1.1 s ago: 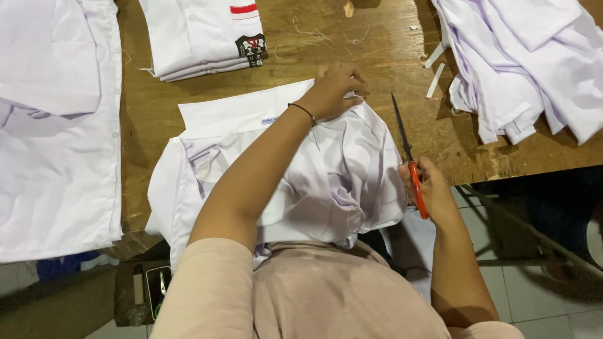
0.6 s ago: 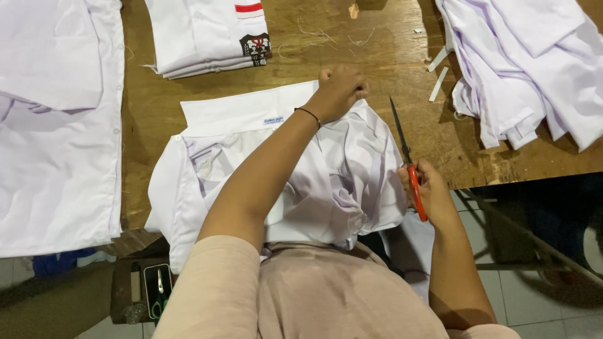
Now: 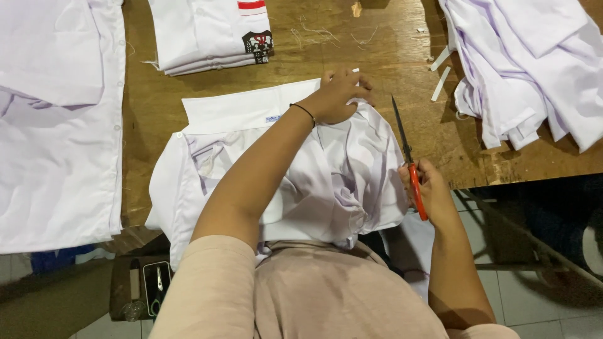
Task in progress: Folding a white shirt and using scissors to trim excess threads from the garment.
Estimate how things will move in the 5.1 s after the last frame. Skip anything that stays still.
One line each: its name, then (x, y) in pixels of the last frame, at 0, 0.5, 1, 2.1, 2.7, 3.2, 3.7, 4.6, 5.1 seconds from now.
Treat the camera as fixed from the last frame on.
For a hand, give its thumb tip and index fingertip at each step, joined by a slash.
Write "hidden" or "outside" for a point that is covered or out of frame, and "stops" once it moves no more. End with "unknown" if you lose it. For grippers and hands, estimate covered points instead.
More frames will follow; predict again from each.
white collared shirt: (292, 169) (289, 167) (290, 167) (260, 182) (267, 176) (264, 179) (261, 179) (246, 184) (248, 189)
red-handled scissors: (409, 159) (412, 157) (400, 147) (426, 88) (424, 84) (410, 92) (369, 145) (317, 171) (300, 158)
left hand: (357, 106)/(368, 105) (367, 94)/(361, 96) (370, 113)/(366, 107) (229, 36)/(183, 67) (180, 110)/(168, 120) (202, 123)/(205, 127) (237, 134)/(237, 127) (236, 142)/(234, 135) (237, 142)/(236, 138)
right hand: (399, 172)/(402, 176) (394, 171)/(414, 174) (392, 176)/(403, 163) (379, 144)/(404, 124) (395, 135)/(423, 118) (413, 114)/(419, 109) (361, 171)/(358, 161) (304, 193)/(310, 184) (295, 184)/(311, 172)

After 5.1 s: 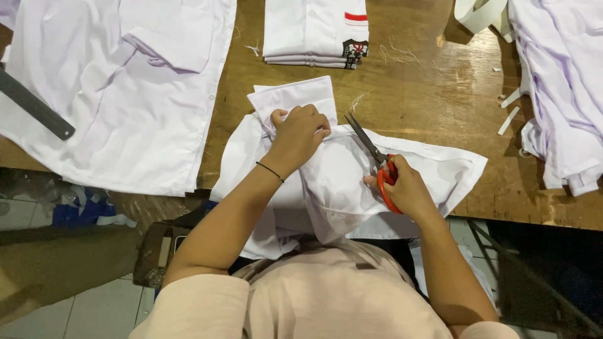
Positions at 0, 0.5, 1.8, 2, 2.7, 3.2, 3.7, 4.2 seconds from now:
red-handled scissors: (380, 158) (391, 163) (385, 184) (385, 186) (385, 187) (381, 182) (388, 179) (367, 162)
left hand: (326, 132)/(325, 129) (333, 126)/(330, 129) (349, 132)/(347, 137) (348, 131)/(345, 136) (346, 133)/(346, 138) (346, 137)/(346, 142) (333, 130)/(334, 135) (301, 115)/(304, 121)
right hand: (370, 182)/(386, 174) (381, 181)/(392, 177) (403, 187)/(377, 210) (402, 187)/(378, 212) (404, 183)/(394, 224) (405, 180)/(382, 210) (404, 192)/(377, 199) (355, 191)/(390, 178)

